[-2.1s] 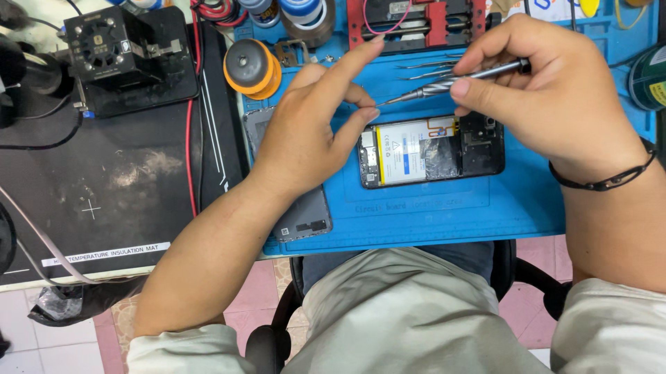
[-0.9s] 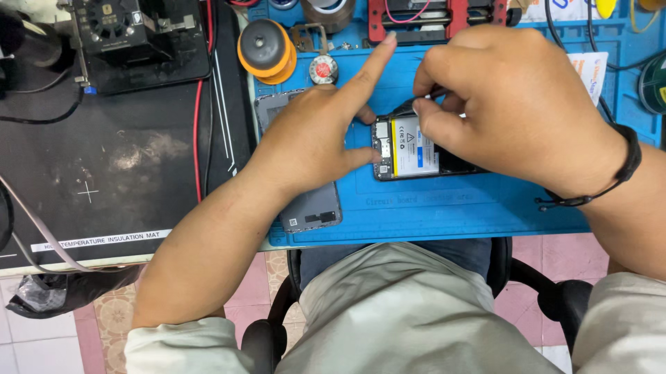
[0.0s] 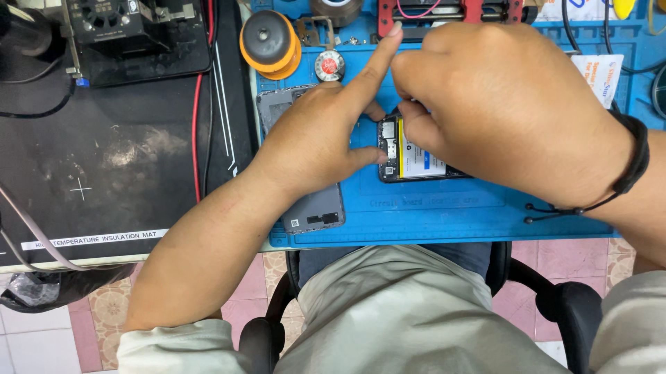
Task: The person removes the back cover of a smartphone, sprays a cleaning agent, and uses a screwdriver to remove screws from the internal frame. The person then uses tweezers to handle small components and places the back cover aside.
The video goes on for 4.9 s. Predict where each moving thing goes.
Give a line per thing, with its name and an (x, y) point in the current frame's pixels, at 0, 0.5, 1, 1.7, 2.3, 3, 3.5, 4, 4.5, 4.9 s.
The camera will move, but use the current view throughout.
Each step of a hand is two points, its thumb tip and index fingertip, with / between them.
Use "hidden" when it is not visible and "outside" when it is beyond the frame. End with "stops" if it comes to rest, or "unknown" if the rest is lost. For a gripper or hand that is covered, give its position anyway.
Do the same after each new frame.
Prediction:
silver precision screwdriver: (396, 110) hidden hidden hidden (408, 113) (458, 99) (476, 94) (505, 74) (505, 71) (479, 114)
left hand: (382, 162)/(395, 31) (381, 159)/(386, 94) (380, 157)/(382, 85) (378, 158)/(386, 16) (373, 160)/(387, 19) (378, 144)/(398, 30) (381, 122)/(398, 19) (360, 70)/outside (385, 64)/outside (373, 95)/(399, 24)
right hand: (409, 110)/(427, 92) (415, 107)/(409, 102) (418, 118)/(390, 101) (415, 112)/(410, 88) (426, 116)/(413, 103) (468, 107)/(475, 88) (481, 100)/(490, 81) (513, 76)/(525, 57) (516, 73)/(530, 55) (487, 119)/(502, 101)

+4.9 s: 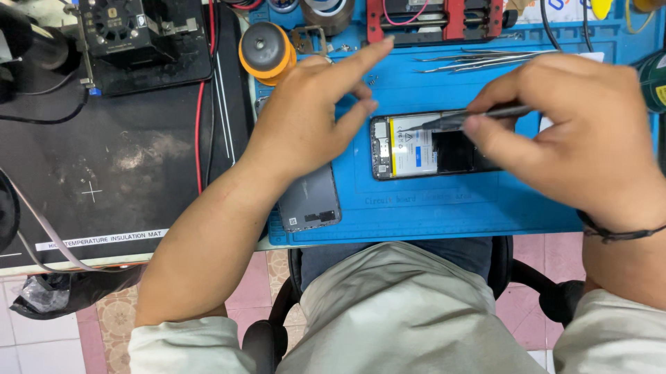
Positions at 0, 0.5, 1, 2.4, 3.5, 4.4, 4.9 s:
silver precision screwdriver: (465, 118) (408, 132) hidden hidden (475, 79) (437, 154) (406, 155)
left hand: (369, 104)/(389, 39) (363, 142)/(400, 62) (369, 144)/(393, 77) (372, 140)/(396, 67) (384, 96)/(377, 89) (378, 108)/(377, 25) (377, 142)/(377, 32)
right hand: (474, 122)/(485, 105) (412, 143)/(419, 128) (404, 139)/(391, 126) (385, 164)/(379, 123) (488, 79)/(489, 65) (448, 165)/(453, 149) (419, 160)/(435, 152)

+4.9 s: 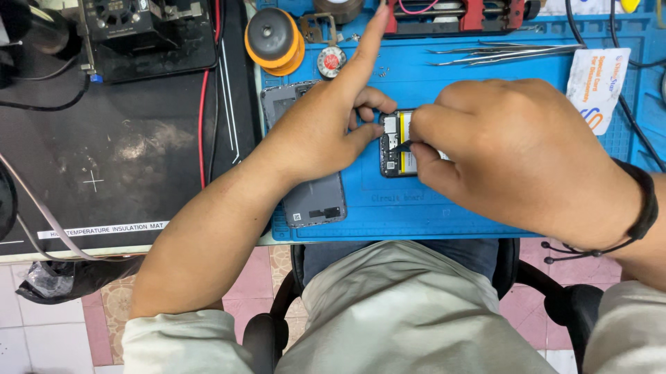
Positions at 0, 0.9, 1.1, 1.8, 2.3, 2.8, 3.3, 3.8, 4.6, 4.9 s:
silver precision screwdriver: (408, 145) hidden hidden hidden hidden (490, 82) (495, 70) (511, 61) (425, 149) (419, 150)
left hand: (379, 131)/(379, 10) (370, 147)/(399, 30) (370, 143)/(403, 35) (371, 139)/(410, 54) (383, 144)/(410, 72) (394, 121)/(402, 88) (380, 83)/(380, 70) (372, 69)/(380, 47) (380, 141)/(398, 99) (381, 141)/(398, 98)
right hand: (421, 151)/(439, 142) (413, 163)/(407, 159) (410, 157)/(392, 141) (401, 167)/(395, 141) (435, 157)/(419, 146) (508, 77)/(508, 71) (511, 67)/(516, 63) (526, 55)/(532, 48) (431, 160)/(438, 146) (430, 159)/(438, 148)

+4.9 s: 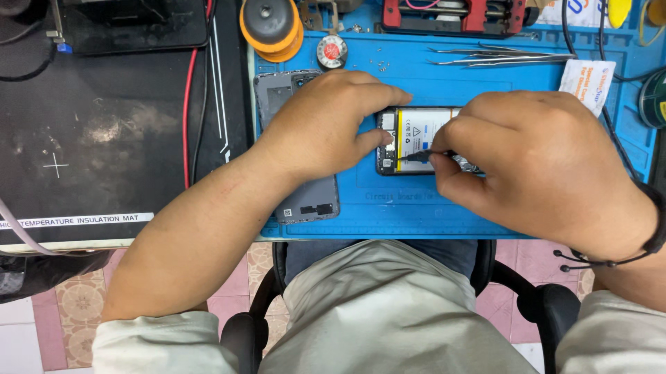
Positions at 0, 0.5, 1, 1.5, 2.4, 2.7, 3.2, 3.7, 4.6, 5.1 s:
silver precision screwdriver: (432, 155) (413, 159) hidden hidden (490, 135) (496, 97) (508, 83) (527, 75) (432, 165) hidden
left hand: (386, 142)/(407, 99) (390, 142)/(409, 100) (386, 140)/(409, 100) (386, 143)/(408, 99) (393, 118)/(411, 89) (406, 126)/(408, 97) (381, 69)/(377, 53) (381, 56)/(384, 31) (386, 145)/(413, 101) (386, 143)/(413, 104)
right hand: (443, 164)/(453, 154) (432, 179)/(465, 168) (427, 175)/(442, 154) (443, 175)/(412, 148) (503, 145)/(509, 119) (514, 101)/(524, 89) (516, 89)/(531, 73) (533, 78)/(553, 61) (436, 175)/(452, 165) (416, 196)/(421, 177)

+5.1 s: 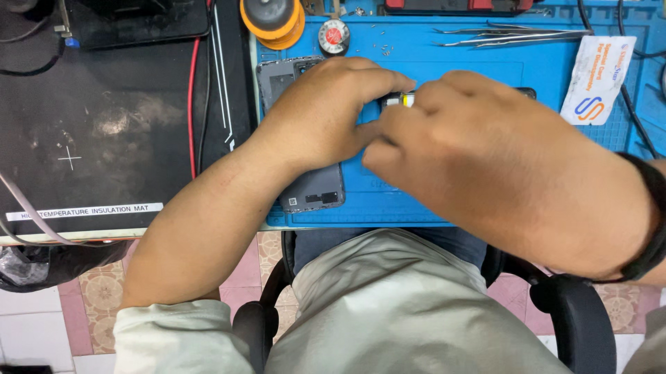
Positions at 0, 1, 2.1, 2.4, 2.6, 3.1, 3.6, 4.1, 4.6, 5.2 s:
silver precision screwdriver: hidden hidden (503, 57) (510, 54) (537, 45) (609, 131) (593, 154) (601, 159) (555, 110) (533, 100)
left hand: (383, 130)/(409, 89) (388, 130)/(408, 88) (377, 50)/(372, 37) (371, 31)/(373, 2) (378, 42)/(373, 17) (398, 161)/(432, 64) (393, 166)/(436, 61) (398, 164)/(433, 69) (421, 127)/(423, 97) (386, 64)/(381, 56)
right hand: (410, 181)/(415, 162) (424, 180)/(430, 158) (520, 55)/(532, 40) (527, 52)/(541, 38) (560, 46)/(575, 40) (606, 140)/(626, 122) (592, 155)/(611, 143) (603, 161)/(626, 146) (564, 108)/(586, 106) (548, 99)/(567, 100)

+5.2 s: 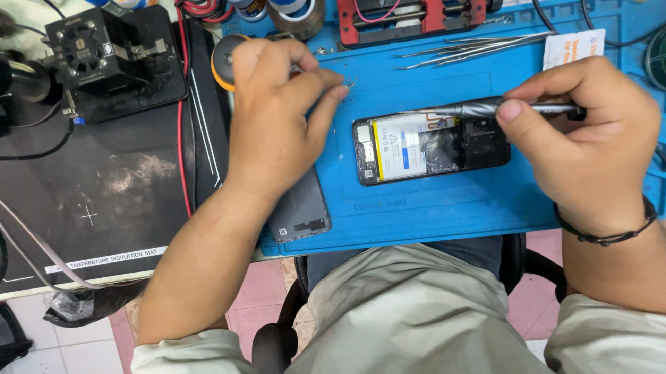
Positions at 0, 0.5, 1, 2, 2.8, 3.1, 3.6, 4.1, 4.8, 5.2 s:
silver precision screwdriver: (492, 108) (557, 94) (531, 112) (472, 155) (395, 137) (388, 138) (378, 140) (366, 141) (373, 139) hidden
left hand: (342, 95)/(336, 89) (327, 74)/(327, 62) (366, 172)/(370, 76) (356, 195)/(376, 63) (353, 194)/(368, 65) (352, 199)/(360, 59) (354, 196)/(362, 62) (358, 194)/(365, 81) (359, 195)/(369, 63) (357, 196)/(368, 66)
right hand: (506, 105)/(526, 104) (578, 105)/(593, 99) unknown

